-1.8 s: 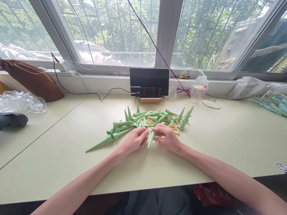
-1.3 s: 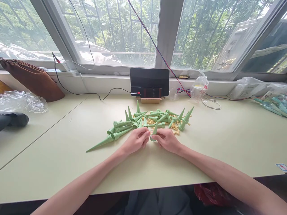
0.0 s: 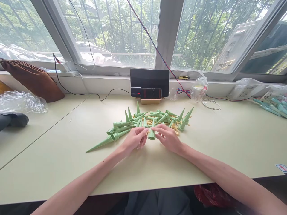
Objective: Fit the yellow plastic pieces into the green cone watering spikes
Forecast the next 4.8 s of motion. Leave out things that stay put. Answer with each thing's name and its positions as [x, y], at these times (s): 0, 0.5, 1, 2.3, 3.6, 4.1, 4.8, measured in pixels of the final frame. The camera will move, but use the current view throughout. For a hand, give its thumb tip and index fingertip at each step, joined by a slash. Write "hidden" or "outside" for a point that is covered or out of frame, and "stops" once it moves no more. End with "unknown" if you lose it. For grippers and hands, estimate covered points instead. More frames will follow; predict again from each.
right hand: [155, 133]/[149, 131] [156, 134]/[151, 134] [153, 136]/[155, 138] [153, 134]/[157, 141] [154, 133]/[154, 131] [153, 135]/[150, 128] [155, 133]/[150, 124]

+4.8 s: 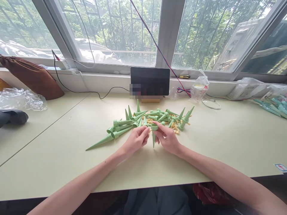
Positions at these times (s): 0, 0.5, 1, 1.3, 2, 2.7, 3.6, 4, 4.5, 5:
right hand: [155, 132]/[150, 123] [155, 129]/[149, 127] [154, 130]/[152, 134] [154, 131]/[153, 133] [155, 131]/[150, 126] [155, 128]/[153, 133] [153, 131]/[153, 132] [153, 132]/[150, 128] [154, 130]/[150, 127] [156, 128]/[153, 134]

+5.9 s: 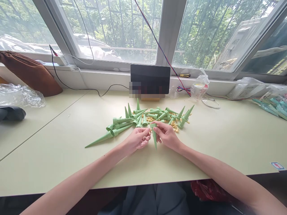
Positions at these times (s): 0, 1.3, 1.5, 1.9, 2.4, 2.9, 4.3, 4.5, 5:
left hand: [153, 128]/[149, 137] [152, 130]/[149, 138] [153, 129]/[148, 138] [153, 128]/[148, 137] [152, 126]/[151, 134] [154, 135]/[149, 137] stops
right hand: [154, 128]/[150, 125] [153, 128]/[152, 131] [153, 128]/[150, 127] [153, 127]/[150, 125] [153, 126]/[151, 123] [151, 130]/[147, 124] [152, 130]/[150, 125] stops

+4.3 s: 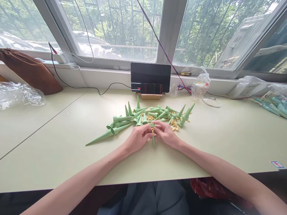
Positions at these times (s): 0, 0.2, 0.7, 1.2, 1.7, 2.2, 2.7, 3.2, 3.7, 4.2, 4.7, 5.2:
green cone watering spike: [153, 134] [153, 134] [153, 134] [153, 134] [153, 133] [148, 129] [149, 137] [146, 137] stops
yellow plastic valve body: [152, 130] [153, 131] [153, 131] [152, 129] [152, 130] [148, 124] [151, 132] [148, 132] stops
left hand: [153, 134]/[150, 136] [153, 134]/[150, 137] [154, 134]/[150, 137] [155, 133]/[149, 134] [151, 129]/[153, 123] [147, 122]/[145, 123] [147, 129]/[146, 129] [147, 128]/[146, 130] [145, 122]/[139, 129] [140, 119]/[138, 127] [143, 121]/[144, 117] [143, 122]/[144, 122]
right hand: [153, 128]/[150, 124] [153, 128]/[150, 124] [153, 128]/[149, 125] [153, 127]/[150, 123] [153, 126]/[151, 121] [157, 121]/[156, 119] [157, 124]/[154, 124] [156, 129]/[152, 126] [156, 127]/[153, 126] [159, 121]/[163, 129] [155, 125]/[160, 130] [155, 128]/[158, 129]

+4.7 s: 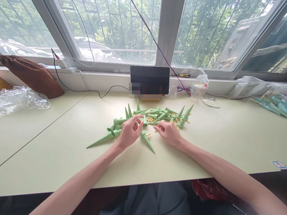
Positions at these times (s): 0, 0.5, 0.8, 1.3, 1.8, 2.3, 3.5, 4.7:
small yellow plastic plug: [157, 131] [156, 130] [156, 130] [154, 127] [151, 128] [151, 127] [151, 128] [155, 125]
left hand: [144, 123]/[144, 119] [143, 123]/[144, 124] [143, 124]/[145, 124] [144, 124]/[146, 125] [149, 130]/[151, 130] [148, 130]/[149, 132] [148, 129]/[149, 133] [145, 127]/[143, 131]
right hand: [155, 127]/[160, 131] [155, 129]/[158, 130] [156, 129]/[158, 131] [154, 128]/[154, 130] [154, 129]/[152, 130] [153, 130]/[152, 129] [154, 129]/[152, 129] [156, 125]/[154, 126]

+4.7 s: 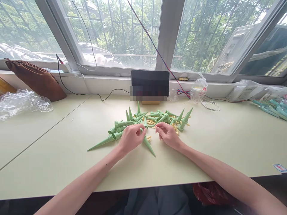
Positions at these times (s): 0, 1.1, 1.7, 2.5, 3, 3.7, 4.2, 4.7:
green cone watering spike: [147, 143] [149, 145] [145, 138] [145, 138] [145, 137] [146, 138] stops
yellow plastic valve body: [149, 139] [151, 140] [149, 133] stops
left hand: [145, 130]/[144, 134] [148, 134]/[143, 140] [147, 128]/[145, 132] [148, 127]/[146, 132] [148, 126]/[146, 132] [149, 127]/[146, 135] [149, 127]/[146, 137] [151, 130]/[148, 136]
right hand: [156, 128]/[155, 129] [156, 129]/[155, 129] [158, 126]/[156, 128] [156, 130]/[155, 131] [155, 131]/[155, 132] [155, 132]/[154, 132] stops

